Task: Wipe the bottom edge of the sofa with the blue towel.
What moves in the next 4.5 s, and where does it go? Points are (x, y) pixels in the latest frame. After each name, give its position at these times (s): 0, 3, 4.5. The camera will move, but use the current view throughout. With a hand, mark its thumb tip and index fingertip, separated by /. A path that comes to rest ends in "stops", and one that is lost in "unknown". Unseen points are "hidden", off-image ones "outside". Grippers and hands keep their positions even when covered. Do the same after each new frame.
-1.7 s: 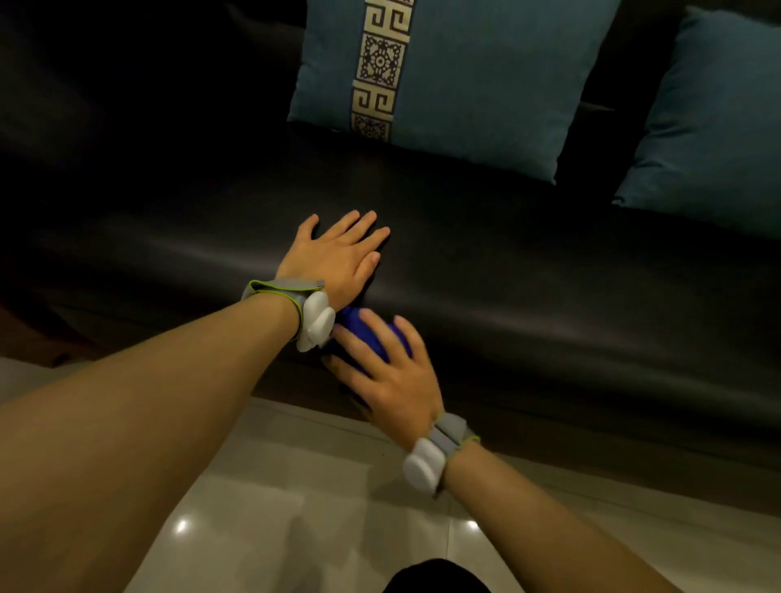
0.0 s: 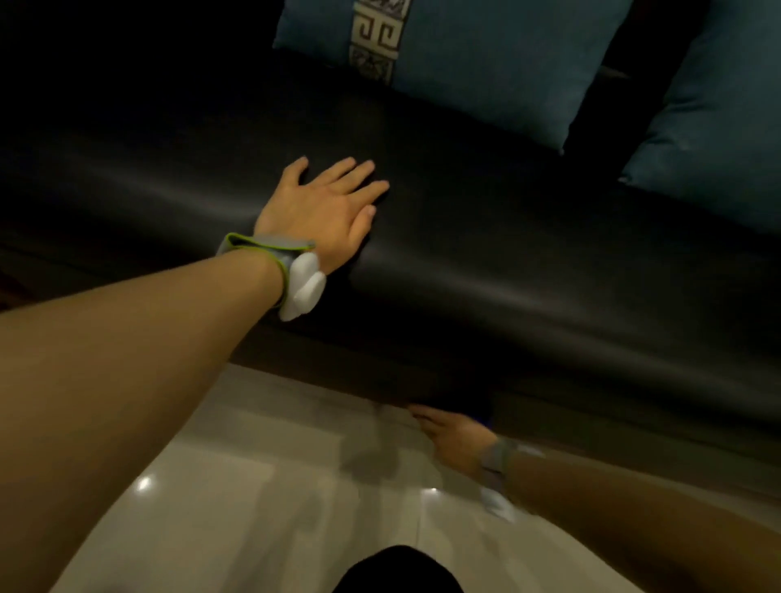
blue towel: (464, 403) (652, 435) (609, 366)
left hand: (367, 204)/(381, 175) (545, 292)/(547, 246) (545, 289)/(545, 245)
right hand: (455, 442)/(435, 463) (690, 436)/(705, 444) (581, 393)/(603, 338)

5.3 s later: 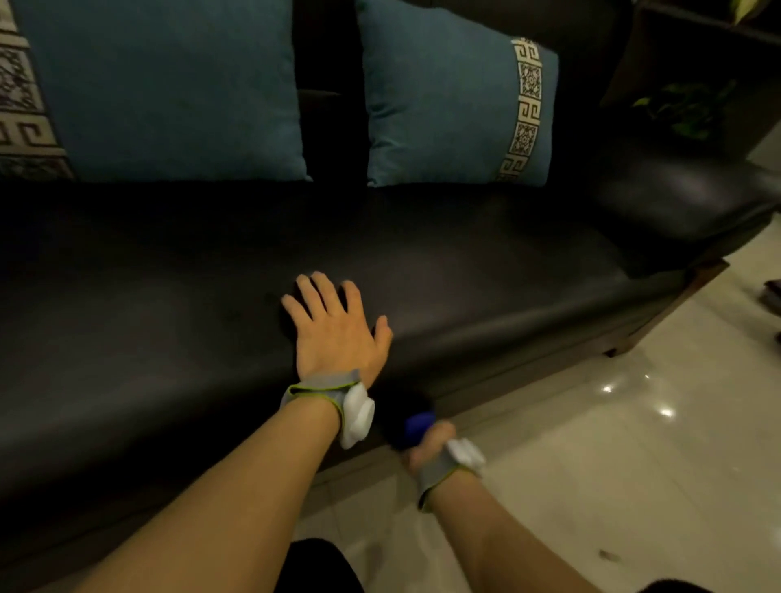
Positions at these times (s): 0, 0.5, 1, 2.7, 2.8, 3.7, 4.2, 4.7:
blue towel: (434, 345) (448, 331) (466, 333) (564, 353) (592, 328) (585, 333) (602, 324) (619, 314)
left hand: (380, 322)/(339, 287) (379, 322)/(338, 289) (436, 293)/(429, 277) (483, 277)/(474, 263) (490, 275)/(485, 261) (492, 278)/(487, 262) (497, 279)/(487, 264) (497, 277)/(484, 268)

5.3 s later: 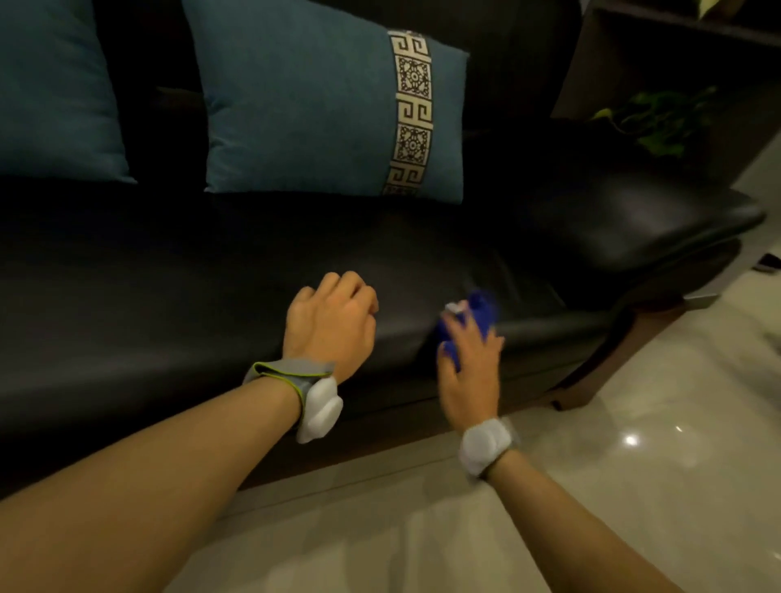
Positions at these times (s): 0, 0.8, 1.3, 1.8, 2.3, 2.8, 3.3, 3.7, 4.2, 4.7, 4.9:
blue towel: (467, 328) (504, 334) (581, 365) (563, 366) (448, 434) (482, 365) (392, 433) (448, 304) (319, 231) (262, 123) outside
left hand: (366, 310)/(368, 305) (472, 288)/(483, 270) (512, 306)/(515, 278) (509, 307)/(514, 278) (508, 308)/(512, 282) (432, 275)/(444, 257) (396, 291)/(407, 267) (404, 247)/(410, 266) (241, 218)/(242, 222) (75, 161)/(61, 152) outside
right hand: (444, 348)/(449, 311) (489, 345)/(494, 307) (590, 356)/(608, 350) (583, 357)/(603, 349) (464, 423)/(458, 419) (447, 371)/(479, 346) (414, 419)/(394, 409) (474, 281)/(466, 258) (405, 205)/(390, 212) (347, 43)/(348, 101) outside

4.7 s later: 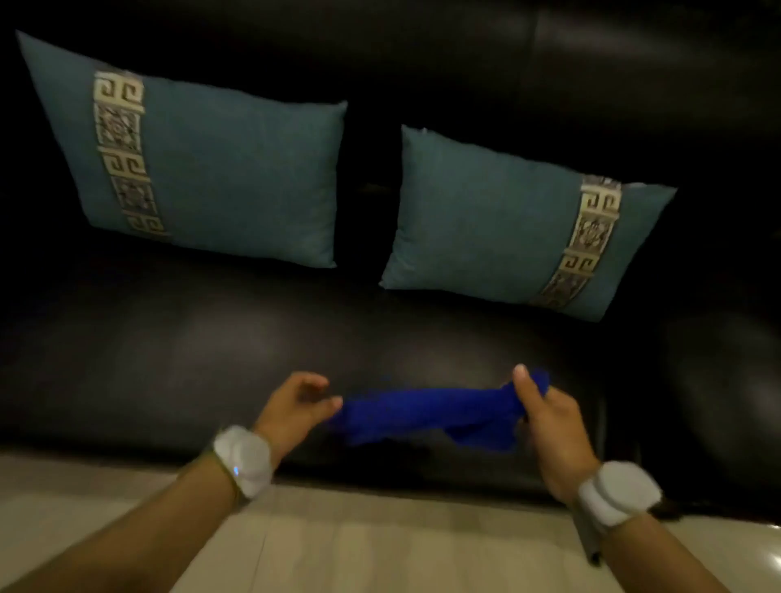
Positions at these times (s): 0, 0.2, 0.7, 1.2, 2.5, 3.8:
blue towel: (439, 415) (538, 387) (618, 103) outside (373, 411) (361, 359)
left hand: (336, 401)/(329, 387) (456, 459)/(454, 361) (480, 82)/(535, 75) outside (346, 377)/(352, 378) (328, 341)/(334, 339)
right hand: (515, 372)/(502, 398) (526, 329)/(519, 377) (691, 45)/outside outside (409, 396)/(405, 393) (393, 354)/(387, 351)

